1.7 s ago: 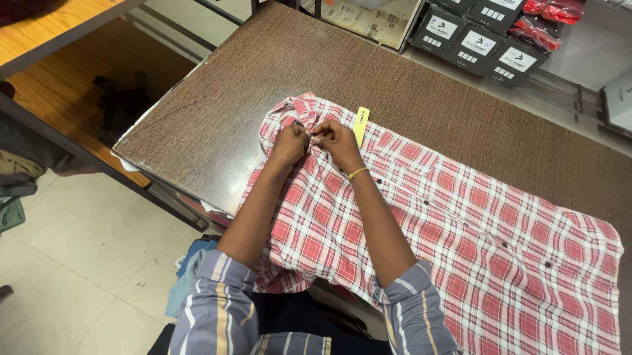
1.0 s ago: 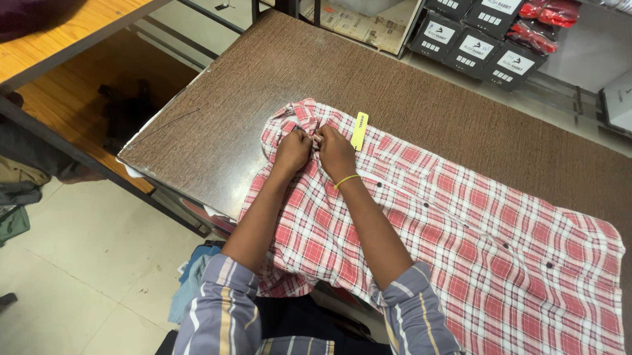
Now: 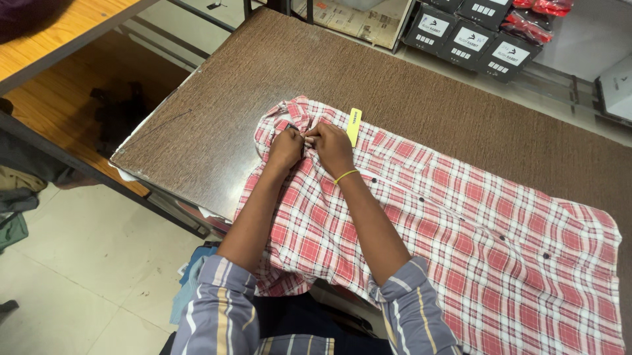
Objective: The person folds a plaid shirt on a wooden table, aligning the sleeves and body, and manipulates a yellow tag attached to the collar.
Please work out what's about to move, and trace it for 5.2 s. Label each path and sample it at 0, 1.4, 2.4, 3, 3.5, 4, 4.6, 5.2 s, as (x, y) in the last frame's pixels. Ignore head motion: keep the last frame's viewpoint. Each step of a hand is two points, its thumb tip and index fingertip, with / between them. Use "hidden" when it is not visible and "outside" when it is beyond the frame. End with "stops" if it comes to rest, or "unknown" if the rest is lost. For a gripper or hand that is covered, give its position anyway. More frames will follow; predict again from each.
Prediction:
left hand: (301, 135)/(299, 140) (302, 135)/(295, 136) (305, 136)/(299, 135) (302, 137)/(299, 134) (318, 134)/(313, 128) (333, 171)/(331, 167) (343, 162)/(336, 159) (342, 168)/(338, 163)
right hand: (314, 136)/(312, 136) (308, 140)/(309, 135) (549, 214)/(595, 208) (343, 167)/(344, 164) (345, 160)/(346, 151) (353, 149)/(352, 148) (349, 157)/(352, 156) (352, 149)/(354, 153)

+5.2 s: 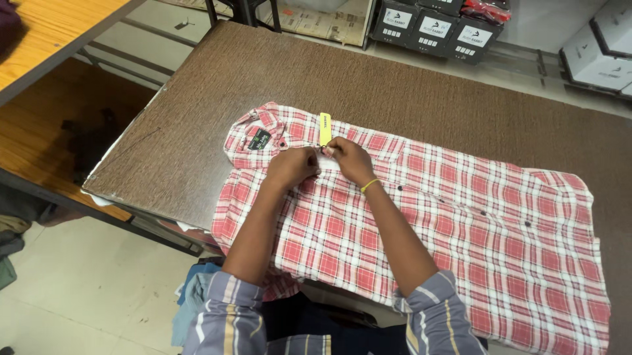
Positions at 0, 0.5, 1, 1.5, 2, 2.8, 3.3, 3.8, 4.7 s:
left hand: (317, 171)/(312, 166) (319, 172)/(314, 166) (318, 172)/(313, 167) (318, 166)/(308, 165) (315, 158)/(313, 165) stops
right hand: (324, 151)/(327, 154) (325, 156)/(328, 156) (326, 155)/(329, 156) (327, 152)/(331, 156) (323, 153)/(327, 157) (329, 151)/(325, 151) (326, 147)/(326, 154) (328, 148)/(323, 152) (321, 164)/(321, 153)

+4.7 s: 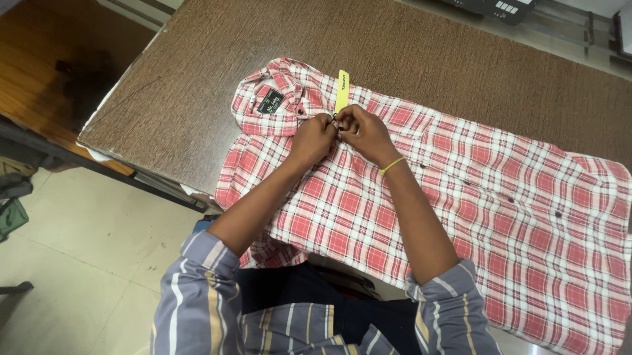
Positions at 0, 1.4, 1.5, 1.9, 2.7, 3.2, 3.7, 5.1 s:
red and white plaid shirt: (427, 195) (419, 207) (412, 206) (416, 199) (430, 206) (433, 204) (437, 199) (414, 206)
left hand: (335, 125)/(333, 130) (307, 104)/(303, 103) (293, 100)/(279, 81) (282, 107)/(278, 77) (279, 104)/(277, 75) (331, 91)/(322, 98) (365, 146)/(358, 158) (368, 140)/(365, 149)
right hand: (340, 135)/(341, 122) (509, 162)/(540, 147) (526, 195)/(561, 182) (538, 207)/(567, 192) (374, 146)/(377, 144) (368, 144)/(374, 142) (376, 137)/(377, 137) (379, 135)/(378, 139)

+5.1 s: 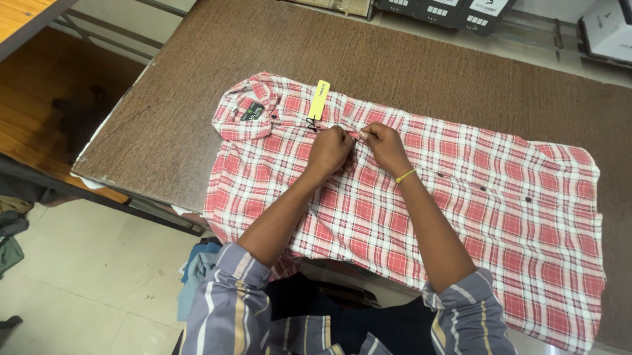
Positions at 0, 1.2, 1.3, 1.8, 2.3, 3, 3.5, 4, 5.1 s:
red and white plaid shirt: (400, 197) (394, 192) (395, 192) (392, 193) (405, 185) (393, 189) stops
left hand: (350, 139)/(348, 148) (351, 133)/(351, 144) (350, 133)/(351, 143) (350, 133)/(350, 143) (325, 110)/(304, 94) (306, 104)/(289, 83) (302, 108)/(289, 89) (300, 109)/(289, 97) (385, 157)/(376, 156)
right hand: (360, 134)/(360, 139) (360, 138)/(359, 131) (359, 138)/(359, 132) (357, 140)/(360, 135) (467, 131)/(484, 128) (496, 163)/(517, 144) (371, 155)/(371, 149) (394, 169)/(390, 153) (389, 147)/(395, 149)

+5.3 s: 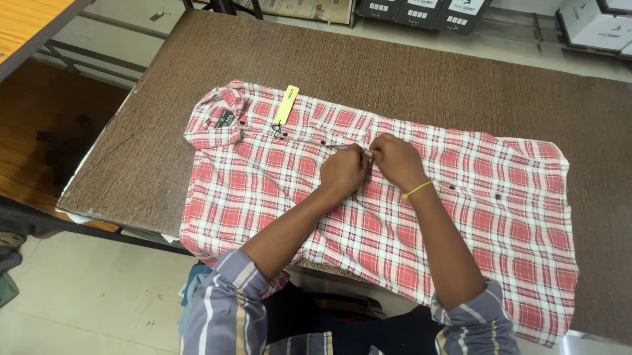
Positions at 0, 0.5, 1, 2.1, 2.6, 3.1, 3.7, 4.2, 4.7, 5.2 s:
red and white plaid shirt: (380, 195) (380, 198) (378, 197) (377, 196) (378, 196) (378, 196) (377, 196) (380, 194) (366, 195) (366, 197)
left hand: (368, 158)/(358, 160) (365, 153)/(357, 159) (363, 154)/(364, 162) (365, 152)/(365, 164) (364, 152)/(363, 164) (362, 153)/(361, 163) (361, 150)/(359, 160) (321, 123)/(304, 106) (320, 125)/(303, 105) (315, 124)/(301, 106)
right hand: (371, 152)/(375, 154) (374, 152)/(373, 153) (374, 151)/(372, 153) (372, 160)/(375, 156) (371, 152)/(372, 152) (371, 155)/(370, 155) (371, 161)/(370, 158) (499, 142)/(532, 143) (548, 176)/(561, 168) (413, 193)/(405, 172)

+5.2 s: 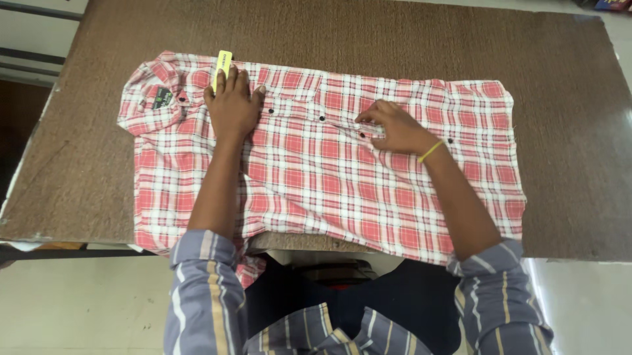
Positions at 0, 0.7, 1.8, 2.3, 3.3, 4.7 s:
red and white plaid shirt: (326, 158) (329, 158) (342, 162) stops
left hand: (261, 89)/(242, 72) (291, 86)/(290, 80) (363, 136)/(352, 136) (363, 127)/(365, 140) (361, 126)/(356, 133) (359, 127)/(360, 138)
right hand: (371, 146)/(361, 126) (363, 122)/(365, 124) (366, 124)/(369, 124) (371, 122)/(372, 124) stops

